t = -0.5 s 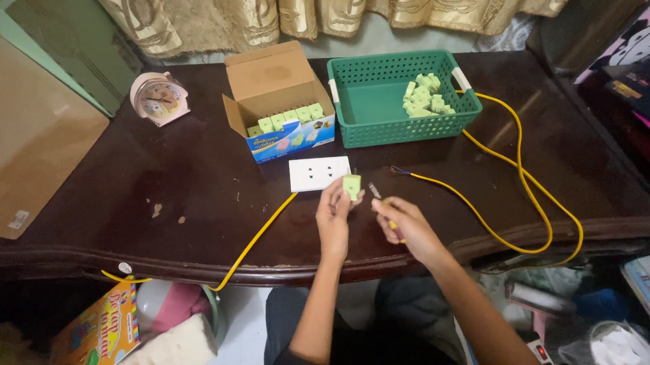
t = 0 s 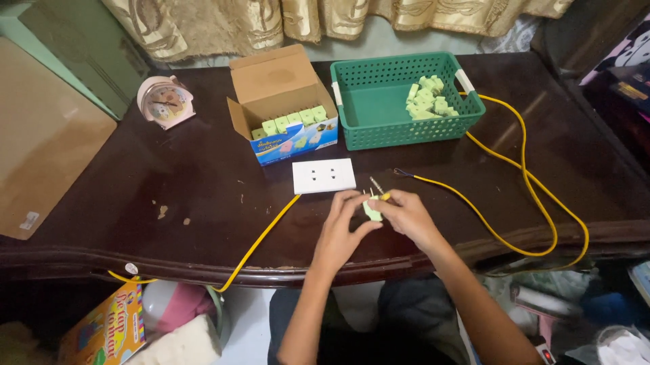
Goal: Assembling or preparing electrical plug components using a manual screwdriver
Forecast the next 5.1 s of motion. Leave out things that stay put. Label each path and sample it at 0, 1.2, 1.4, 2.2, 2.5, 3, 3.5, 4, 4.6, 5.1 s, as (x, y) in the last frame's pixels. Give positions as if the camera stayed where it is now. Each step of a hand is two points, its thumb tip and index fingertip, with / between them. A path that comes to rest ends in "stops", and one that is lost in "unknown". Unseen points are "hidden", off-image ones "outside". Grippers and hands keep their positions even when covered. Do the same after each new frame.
blue cardboard box of plugs: (288, 123) (291, 118) (292, 117) (289, 117) (288, 115) (296, 134) (364, 209) (373, 199) (381, 200) (380, 197)
left hand: (380, 224)/(368, 196) (264, 130)/(256, 110) (260, 124)/(258, 119) (248, 115)/(228, 118) (240, 118)/(242, 120) (236, 140)/(241, 150) (311, 224)/(314, 236) (338, 220)/(324, 196) (332, 213)/(318, 165) (357, 214)/(375, 189)
right hand: (372, 202)/(376, 209) (342, 117)/(352, 106) (334, 111)/(343, 101) (333, 107)/(340, 109) (333, 103)/(339, 111) (357, 119)/(372, 135) (428, 213)/(441, 227) (430, 206)/(423, 189) (419, 203)/(431, 150) (418, 211)/(419, 182)

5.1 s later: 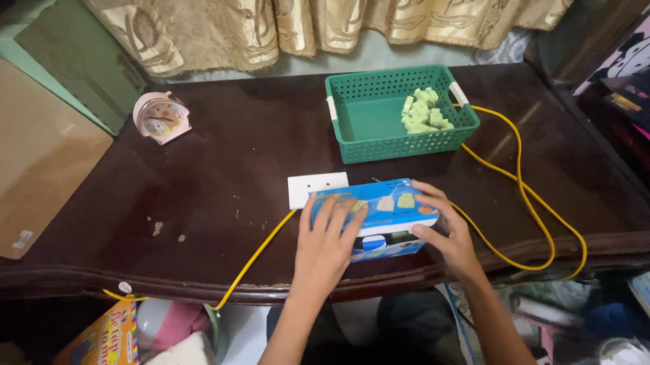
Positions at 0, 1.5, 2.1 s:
left hand: (349, 233)/(367, 209) (363, 254)/(343, 234) (364, 250)/(345, 237)
right hand: (411, 230)/(412, 199) (386, 250)/(407, 227) (386, 245)/(407, 231)

